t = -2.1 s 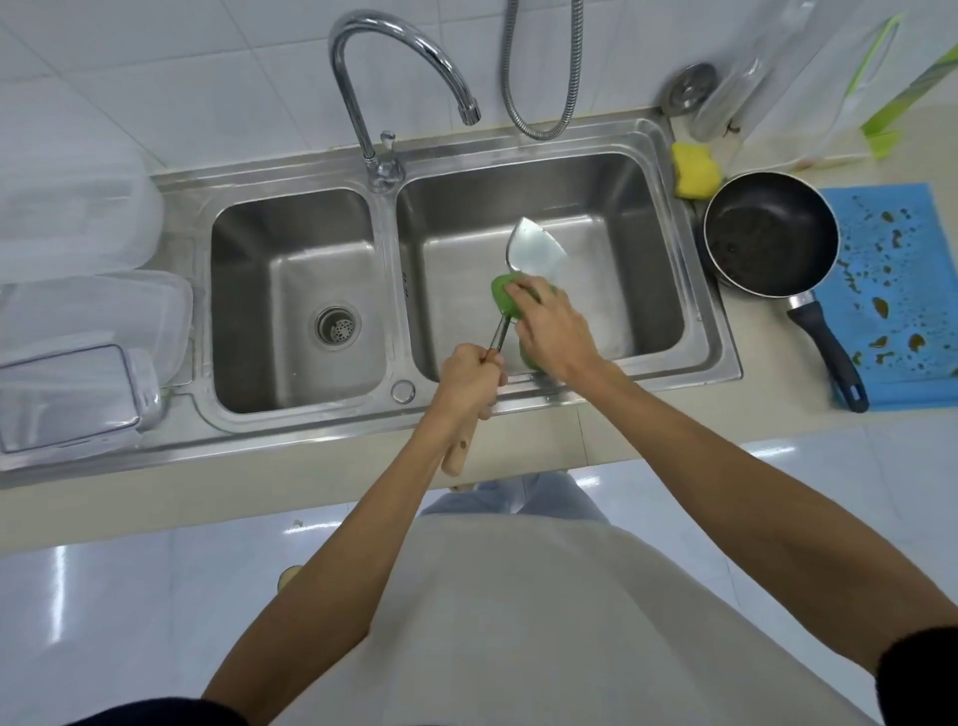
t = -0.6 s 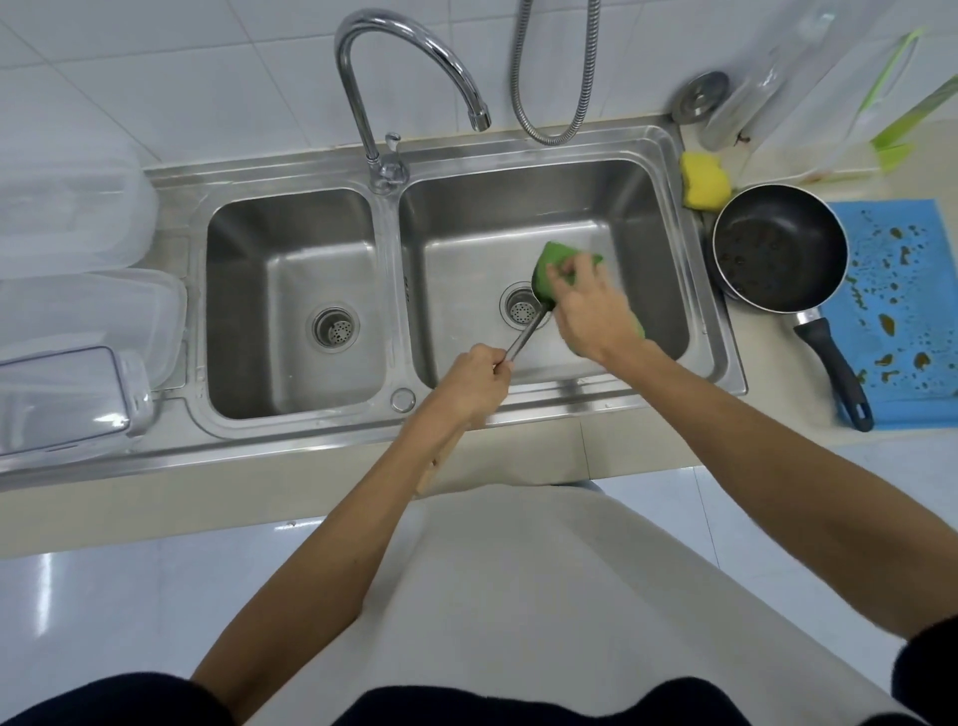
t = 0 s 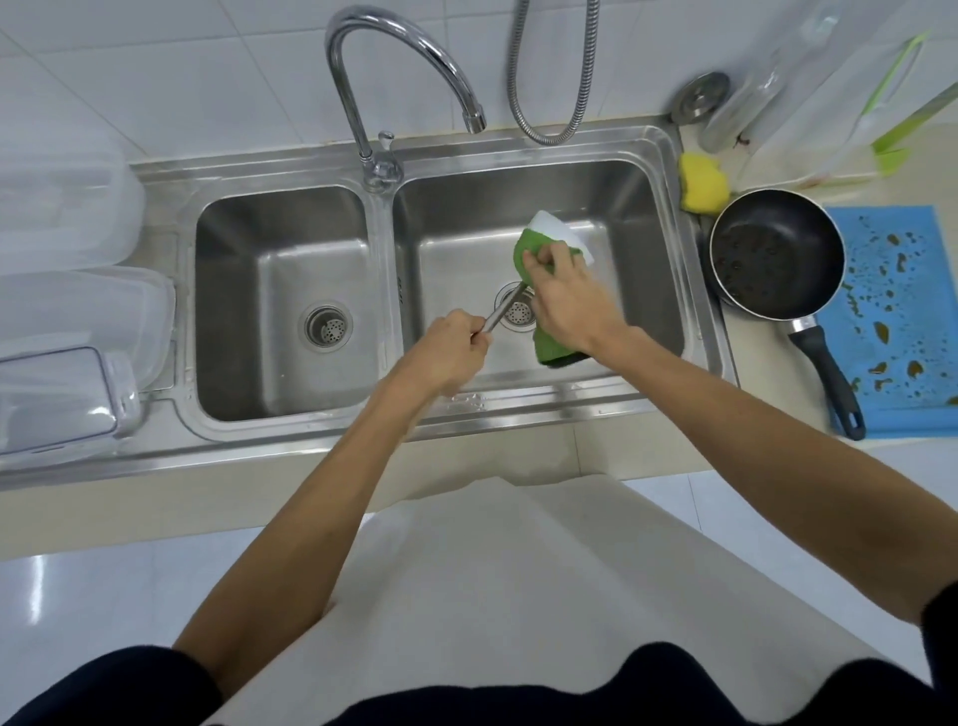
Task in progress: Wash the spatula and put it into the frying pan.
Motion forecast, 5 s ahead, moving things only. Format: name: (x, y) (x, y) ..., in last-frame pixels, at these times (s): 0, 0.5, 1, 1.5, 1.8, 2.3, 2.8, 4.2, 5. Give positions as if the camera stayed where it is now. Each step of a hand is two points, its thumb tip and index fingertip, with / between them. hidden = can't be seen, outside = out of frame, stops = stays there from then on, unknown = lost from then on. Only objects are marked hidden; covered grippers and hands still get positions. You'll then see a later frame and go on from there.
metal spatula with wooden handle: (488, 328) (503, 325) (491, 331) (482, 320) (478, 319) (486, 325) (478, 295) (462, 308) (454, 315)
green cloth: (546, 296) (575, 279) (575, 288) (543, 278) (540, 281) (551, 292) (508, 319) (520, 284) (548, 264)
left hand: (487, 328)/(492, 342) (498, 331)/(503, 353) (489, 336)/(487, 360) (477, 325)/(476, 345) (473, 324)/(470, 348) (480, 328)/(478, 351) (478, 301)/(481, 322) (465, 311)/(457, 339) (449, 322)/(433, 350)
right hand: (541, 301)/(532, 261) (568, 305)/(567, 266) (564, 285)/(560, 255) (537, 289)/(526, 253) (535, 292)/(520, 256) (547, 301)/(534, 268) (508, 319)/(490, 277) (515, 281)/(515, 250) (546, 242)/(543, 211)

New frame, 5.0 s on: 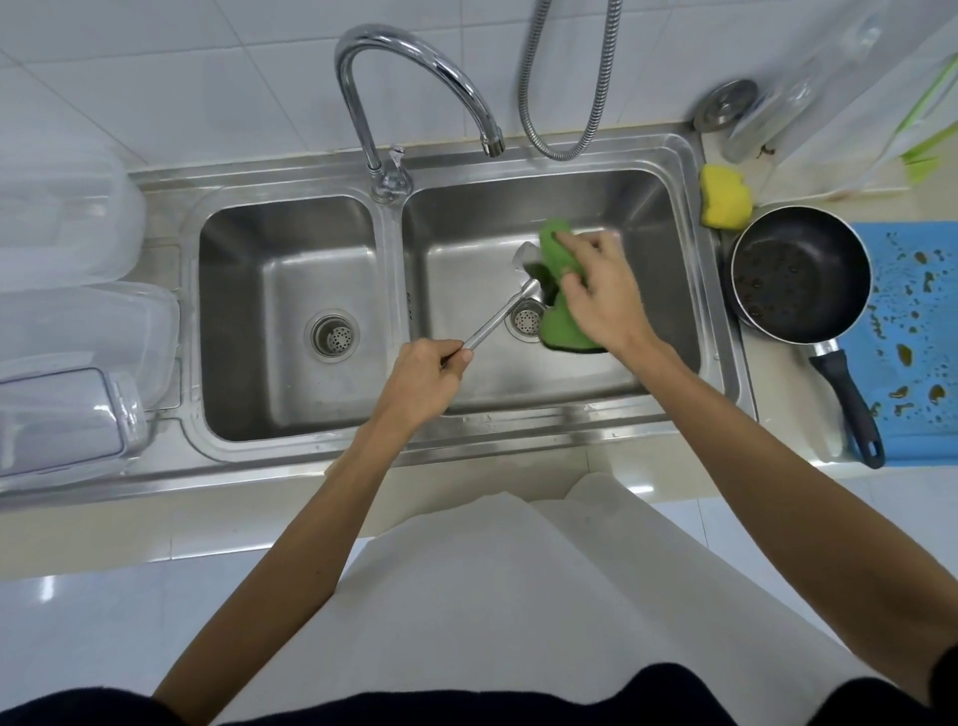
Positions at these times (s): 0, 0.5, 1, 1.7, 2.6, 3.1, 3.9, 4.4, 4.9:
metal spatula with wooden handle: (469, 346) (469, 351) (472, 343) (467, 351) (469, 341) (481, 348) (486, 359) (482, 350) (470, 352)
green cloth: (566, 292) (553, 306) (550, 307) (580, 312) (575, 303) (592, 295) (550, 330) (538, 355) (573, 303)
left hand: (463, 352)/(447, 383) (466, 355)/(454, 383) (469, 346)/(455, 375) (465, 356)/(455, 379) (472, 342)/(457, 366) (480, 357)/(500, 340) (482, 364)/(477, 384) (479, 359)/(476, 352) (468, 359)/(460, 357)
right hand: (565, 271)/(561, 236) (544, 265)/(537, 251) (543, 280)/(530, 260) (577, 262)/(573, 245) (555, 272)/(545, 246) (570, 258)/(579, 220) (530, 320)/(529, 304) (524, 328)/(522, 306) (573, 286)/(578, 260)

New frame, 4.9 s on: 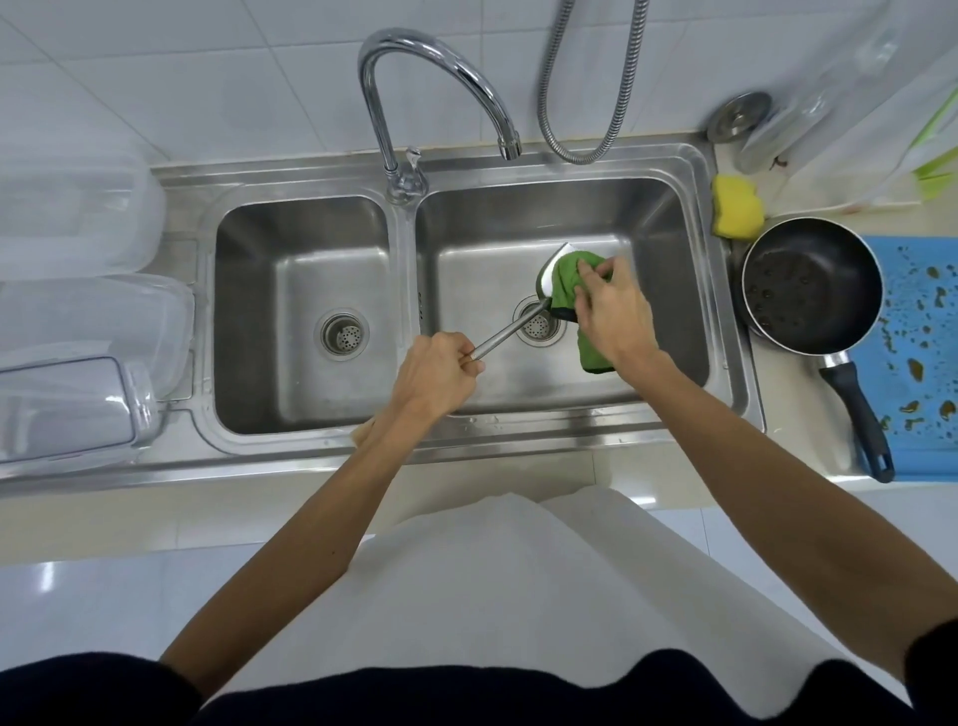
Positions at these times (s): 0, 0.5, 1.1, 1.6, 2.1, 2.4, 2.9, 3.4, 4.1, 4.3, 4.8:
metal spatula with wooden handle: (481, 352) (484, 352) (485, 350) (553, 383) (634, 417) (658, 437) (689, 467) (831, 487) outside outside outside
green cloth: (584, 307) (540, 341) (575, 308) (723, 392) (749, 418) (755, 421) (765, 412) stops
left hand: (478, 359)/(470, 356) (484, 354)/(479, 352) (487, 353)/(480, 346) (539, 377)/(527, 381) (609, 407)/(600, 424) (626, 429)/(623, 453) (669, 455)/(673, 458) (803, 472)/(788, 478) outside outside outside
right hand: (584, 289)/(589, 264) (522, 313)/(526, 299) (562, 321)/(559, 289) (729, 383)/(740, 355) (745, 425)/(749, 393) (745, 428)/(744, 393) (740, 454)/(742, 442) (819, 497)/(783, 514) outside outside outside

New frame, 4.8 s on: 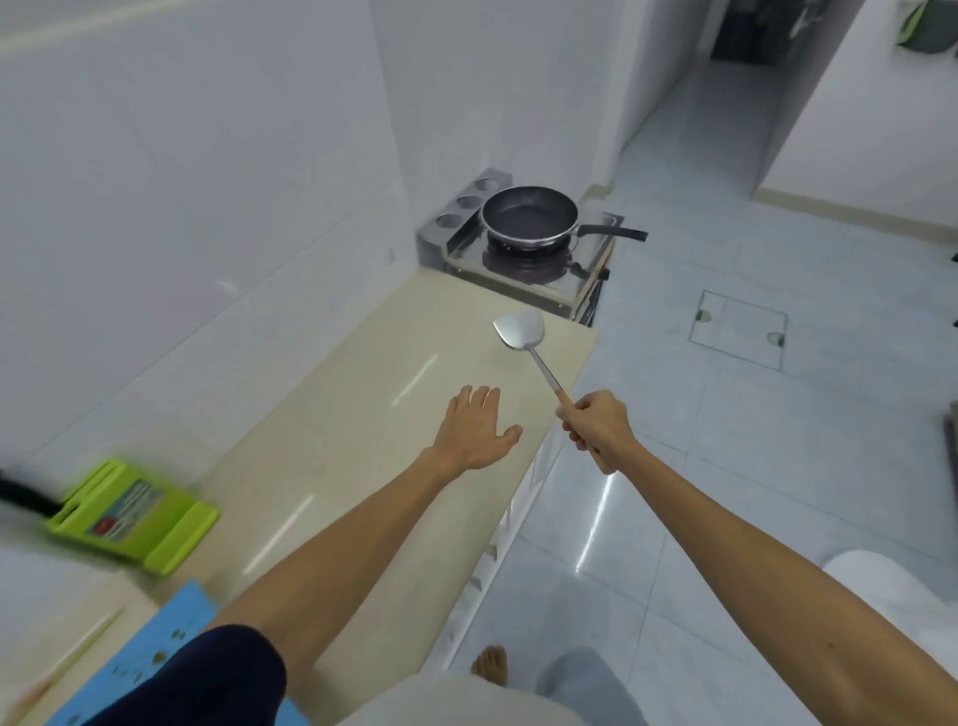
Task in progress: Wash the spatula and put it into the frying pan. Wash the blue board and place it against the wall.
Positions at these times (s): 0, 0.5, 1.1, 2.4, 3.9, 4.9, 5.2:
metal spatula with wooden handle: (552, 383) (634, 265) (627, 189) (598, 180) (598, 181) hidden hidden
left hand: (516, 424)/(492, 390) (590, 306)/(559, 287) (612, 232)/(580, 227) (624, 224)/(592, 225) (565, 268)/(529, 281) (498, 620)/(462, 686) outside
right hand: (563, 411)/(573, 425) (646, 293)/(650, 296) (641, 213)/(644, 218) (600, 206)/(601, 208) (556, 251)/(534, 251) (416, 524)/(384, 514) (347, 641)/(312, 630)

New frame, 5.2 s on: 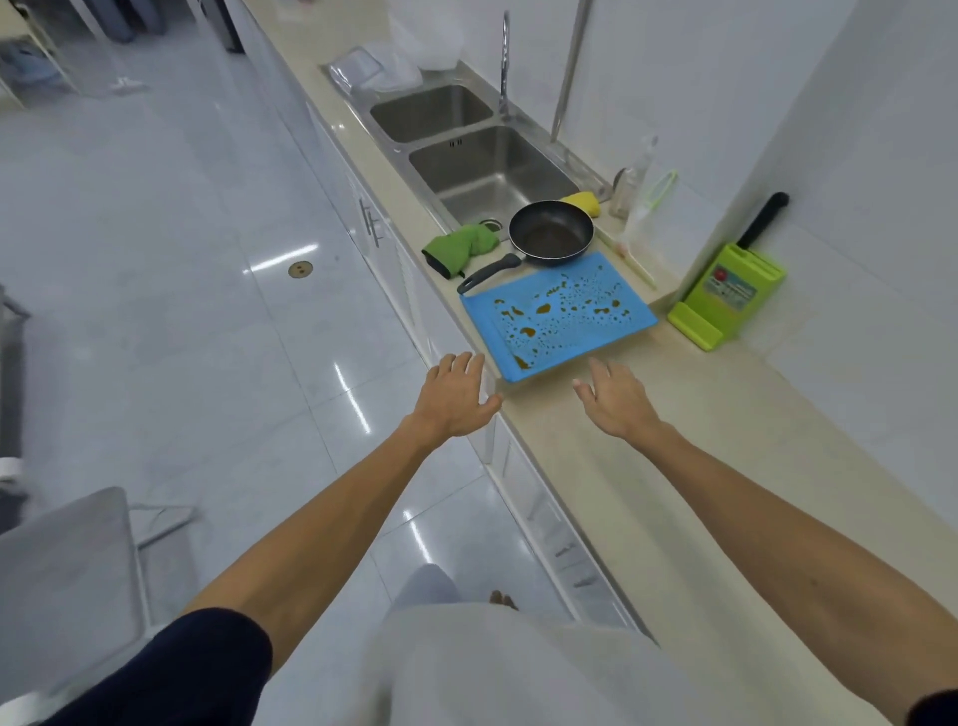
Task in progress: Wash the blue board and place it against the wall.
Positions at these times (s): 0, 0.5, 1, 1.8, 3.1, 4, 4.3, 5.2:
blue cutting board: (557, 314) (557, 314) (557, 314) (557, 323) (435, 202) (414, 139) (432, 134) (464, 129)
left hand: (499, 393)/(477, 356) (473, 314)/(460, 289) (480, 319)/(463, 307) (482, 330)/(475, 332) (349, 185)/(356, 188) (351, 112)/(358, 117) (377, 100)/(384, 103) (440, 87)/(447, 92)
right hand: (579, 384)/(595, 369) (545, 305)/(565, 300) (591, 290)/(607, 292) (640, 299)/(643, 308) (526, 197)/(521, 213) (487, 153)/(477, 155) (496, 155)/(484, 160) (495, 160)/(485, 172)

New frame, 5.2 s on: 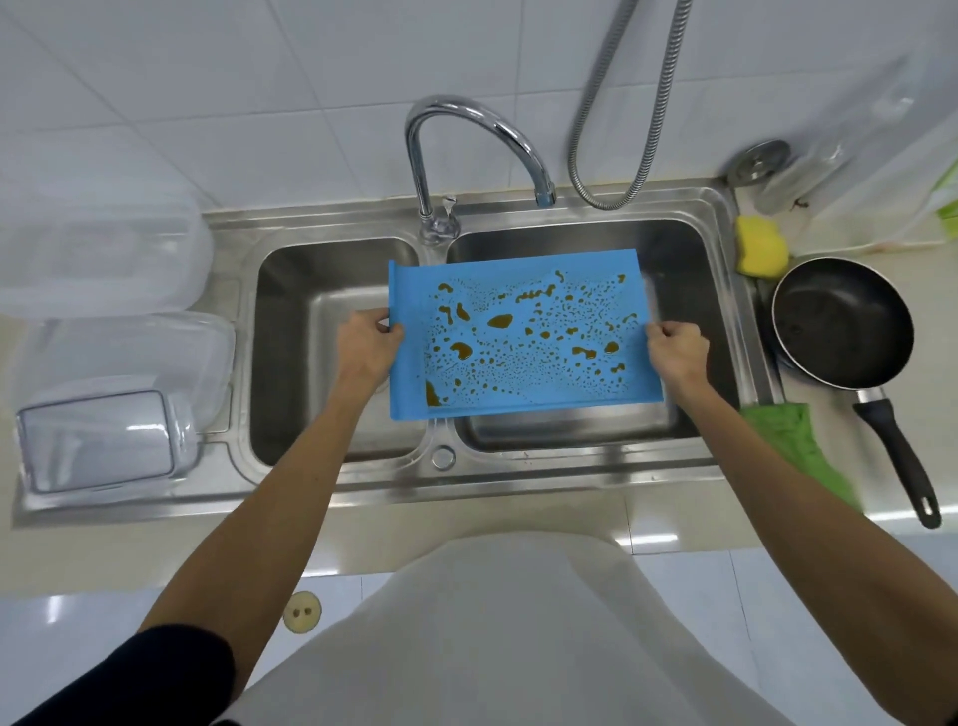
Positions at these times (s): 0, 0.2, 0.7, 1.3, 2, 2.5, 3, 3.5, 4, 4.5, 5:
blue cutting board: (522, 334) (512, 322) (513, 310) (517, 314) (518, 314) (517, 315) (512, 311) (510, 314) stops
yellow sponge: (760, 245) (760, 245) (760, 245) (760, 245) (760, 245) (760, 245) (760, 245) (760, 245) (771, 220) (720, 217) (568, 294)
chrome faucet lever: (448, 210) (448, 210) (448, 210) (448, 210) (444, 208) (446, 221) (447, 233) stops
left hand: (395, 326)/(398, 313) (391, 318)/(395, 304) (400, 303)/(400, 289) (443, 248)/(423, 225) (475, 264)/(450, 205) (471, 282)/(447, 223) (415, 296)/(400, 306) (405, 291)/(412, 322) (401, 295)/(405, 323) stops
right hand: (655, 326)/(650, 352) (643, 318)/(639, 343) (635, 308)/(629, 327) (637, 309)/(624, 318) (637, 311)/(623, 319) (637, 313)/(624, 322) (634, 316)/(624, 329) (721, 252)/(741, 239) (748, 247)/(781, 222) (714, 238)/(741, 215) (561, 307)/(572, 286)

